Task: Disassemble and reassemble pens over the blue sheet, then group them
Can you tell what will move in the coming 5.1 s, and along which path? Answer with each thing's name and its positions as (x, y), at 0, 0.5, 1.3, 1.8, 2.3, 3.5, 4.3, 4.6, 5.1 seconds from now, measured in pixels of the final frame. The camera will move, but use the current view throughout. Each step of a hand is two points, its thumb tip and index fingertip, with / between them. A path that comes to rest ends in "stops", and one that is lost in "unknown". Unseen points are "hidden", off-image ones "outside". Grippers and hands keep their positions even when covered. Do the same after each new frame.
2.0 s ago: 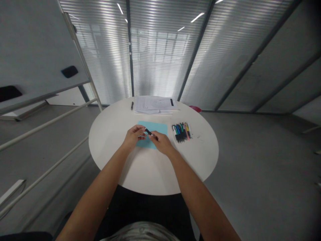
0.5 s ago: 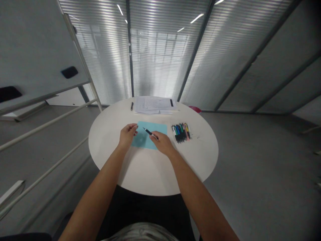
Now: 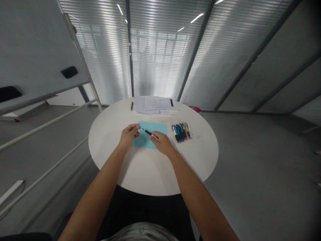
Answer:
left hand: (139, 127)/(140, 126) (141, 129)/(142, 128) (144, 130)/(143, 129) stops
right hand: (151, 136)/(150, 138) (150, 137)/(150, 138) (151, 137)/(150, 138) (151, 137)/(151, 134) (151, 137)/(152, 136) (151, 135)/(151, 138) (151, 136)/(151, 132) (152, 137)/(152, 136) (152, 136)/(150, 136)

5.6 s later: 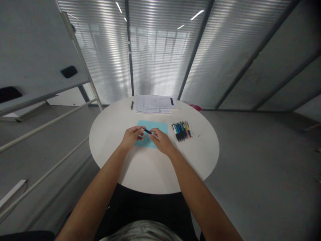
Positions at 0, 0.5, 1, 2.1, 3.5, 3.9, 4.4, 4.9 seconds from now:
white pen with black grip: (153, 135) (153, 134) (153, 134) (159, 126) (171, 129) (172, 130) (165, 131) (164, 131)
left hand: (144, 130)/(145, 129) (144, 129)/(144, 128) (143, 128)/(144, 127) (146, 131)/(145, 130) (141, 137)/(142, 135) stops
right hand: (151, 135)/(151, 135) (150, 135)/(152, 133) (151, 134)/(151, 136) (173, 123)/(162, 124) (183, 120)/(176, 127) (178, 119)/(169, 124) (160, 128)/(159, 136) (160, 129)/(158, 137)

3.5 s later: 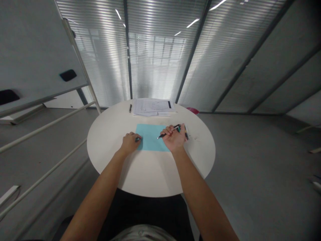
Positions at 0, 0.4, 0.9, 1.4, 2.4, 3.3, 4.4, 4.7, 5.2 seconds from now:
white pen with black grip: (169, 132) (169, 134) (163, 135) (162, 135) (171, 137) (169, 131) (168, 135) stops
left hand: (139, 140)/(141, 138) (139, 140)/(141, 138) (139, 140)/(141, 138) (139, 140)/(141, 138) (139, 140)/(141, 138) (139, 140)/(140, 138) (143, 153)/(140, 140) unknown
right hand: (180, 124)/(173, 131) (175, 123)/(167, 127) (158, 131)/(157, 139) (158, 132)/(156, 140) (179, 125)/(175, 134) (170, 136)/(166, 133) (156, 152)/(160, 141) unknown

